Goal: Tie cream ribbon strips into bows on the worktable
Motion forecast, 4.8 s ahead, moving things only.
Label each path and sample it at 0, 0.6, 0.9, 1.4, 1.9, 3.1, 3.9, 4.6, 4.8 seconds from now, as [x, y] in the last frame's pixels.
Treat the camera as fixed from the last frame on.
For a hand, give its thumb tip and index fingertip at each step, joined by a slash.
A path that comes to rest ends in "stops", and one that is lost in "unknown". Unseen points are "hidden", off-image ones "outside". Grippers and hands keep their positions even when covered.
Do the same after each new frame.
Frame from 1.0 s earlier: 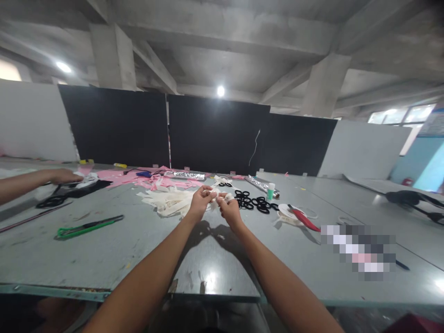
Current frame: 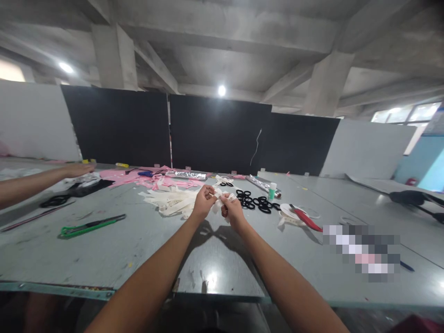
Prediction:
cream ribbon strip bow: [219, 195] [223, 196] [222, 193] [224, 197] [228, 193] [235, 211] [241, 222] [235, 214] [237, 206]
left hand: [219, 197]/[214, 191] [222, 196]/[222, 193] [224, 197]/[221, 186] [229, 201]/[228, 192] [224, 200]/[222, 176] [230, 221]/[225, 184] [240, 234]/[230, 196] [223, 211]/[227, 205] [241, 209]/[243, 214]
right hand: [221, 196]/[222, 199] [222, 195]/[224, 197] [226, 196]/[222, 192] [228, 193]/[221, 190] [239, 197]/[224, 181] [248, 204]/[238, 182] [252, 221]/[233, 195] [239, 211]/[228, 190] [235, 210]/[222, 193]

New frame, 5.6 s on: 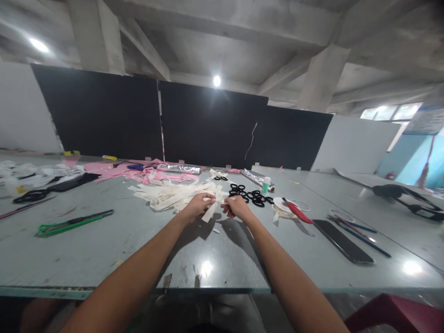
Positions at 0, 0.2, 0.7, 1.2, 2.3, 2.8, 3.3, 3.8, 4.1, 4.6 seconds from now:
cream ribbon strip bow: [218, 202] [218, 214] [212, 215] [213, 211] [215, 214] stops
thin white tape roll: hidden hidden hidden hidden hidden hidden [202, 200] [210, 195] [203, 193] [210, 187]
left hand: [217, 200]/[215, 200] [215, 216]/[212, 210] [210, 213]/[211, 211] [212, 206]/[213, 203] [212, 208]/[215, 205] [212, 211]/[213, 210] [201, 201]/[201, 202] [213, 196]/[214, 195] [207, 191]/[207, 190] [214, 197]/[214, 194]
right hand: [226, 201]/[222, 208] [225, 218]/[230, 225] [218, 214]/[214, 213] [214, 219]/[209, 203] [222, 214]/[214, 203] [219, 213]/[216, 213] [221, 207]/[215, 206] [217, 198]/[215, 186] [232, 211]/[225, 201] [221, 192]/[219, 179]

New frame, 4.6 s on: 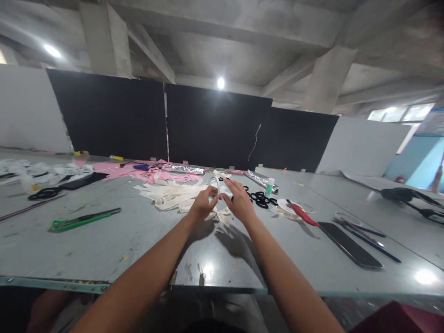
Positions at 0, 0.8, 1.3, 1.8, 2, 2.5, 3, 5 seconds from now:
cream ribbon strip bow: [221, 215] [221, 215] [221, 215] [221, 215] [213, 214] [217, 213] [218, 203] [223, 200]
thin white tape roll: [214, 188] [218, 192] [235, 194] [232, 190] [232, 206] [231, 207] [231, 207] hidden
left hand: [218, 197]/[217, 194] [218, 194]/[217, 187] [219, 192]/[220, 188] [213, 193]/[215, 191] [213, 208]/[207, 208] [214, 213]/[213, 212] [220, 199]/[218, 202] [221, 198]/[221, 203]
right hand: [224, 193]/[222, 179] [222, 194]/[220, 194] [238, 185]/[237, 187] [239, 191]/[243, 183] [238, 199]/[239, 194] [231, 196]/[228, 194] [225, 194]/[222, 194] [222, 196]/[224, 200]

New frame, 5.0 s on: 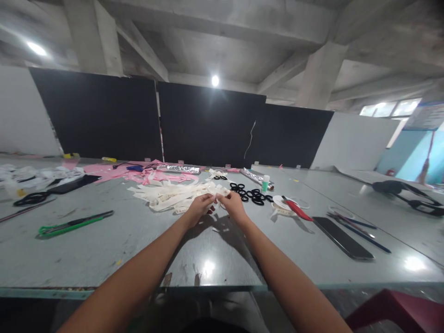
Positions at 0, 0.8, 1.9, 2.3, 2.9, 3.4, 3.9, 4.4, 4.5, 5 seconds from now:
left hand: [216, 196]/[217, 202] [218, 198]/[216, 202] [215, 194]/[217, 194] [215, 195]/[219, 196] [215, 196]/[216, 199] [215, 195]/[215, 200] [214, 194]/[211, 201] [215, 195]/[213, 201] [215, 195]/[213, 201] [218, 193]/[222, 195]

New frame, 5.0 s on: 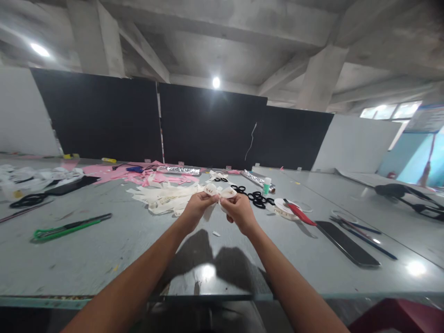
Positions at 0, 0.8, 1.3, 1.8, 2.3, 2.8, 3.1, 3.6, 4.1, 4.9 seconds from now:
cream ribbon strip bow: [219, 194] [228, 224] [231, 231] [229, 230] [228, 230] [227, 232] [227, 233] [247, 222] [279, 231] [229, 236]
left hand: [219, 196]/[223, 198] [218, 233]/[225, 229] [221, 242]/[228, 237] [217, 243]/[226, 237] [216, 241]/[223, 238] [217, 238]/[219, 240] [214, 233]/[214, 243] [244, 288]/[248, 293] [302, 318]/[312, 330] [225, 228]/[225, 235]
right hand: [221, 199]/[223, 205] [227, 231]/[229, 242] [228, 241]/[226, 246] [226, 239]/[228, 248] [222, 239]/[225, 248] [225, 238]/[224, 248] [226, 238]/[230, 250] [251, 226]/[252, 235] [282, 233]/[286, 246] [235, 242]/[230, 245]

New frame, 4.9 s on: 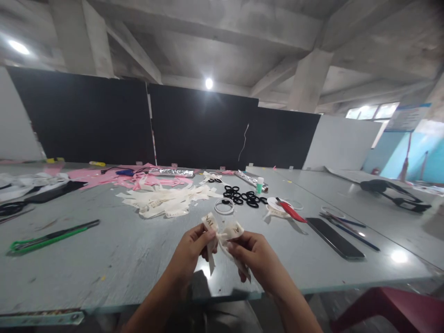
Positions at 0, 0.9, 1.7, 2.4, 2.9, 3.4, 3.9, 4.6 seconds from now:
cream ribbon strip bow: [221, 237] [212, 235] [213, 236] [215, 235] [212, 235] [208, 219] [221, 195] [216, 172]
black elastic hair tie: hidden [248, 205] [216, 235] [216, 237] [214, 236] [211, 223] [224, 204] [218, 176]
left hand: [217, 230]/[218, 237] [216, 258]/[222, 254] [205, 234]/[209, 229] [206, 243]/[215, 235] [204, 234]/[204, 234] [185, 208]/[186, 208] [195, 170]/[198, 173] [218, 196]/[219, 200]
right hand: [227, 244]/[222, 247] [250, 206]/[250, 207] [224, 242]/[220, 241] [222, 243]/[219, 243] [215, 245]/[215, 229] [210, 221]/[210, 223] [220, 196]/[222, 202] [217, 175]/[217, 176]

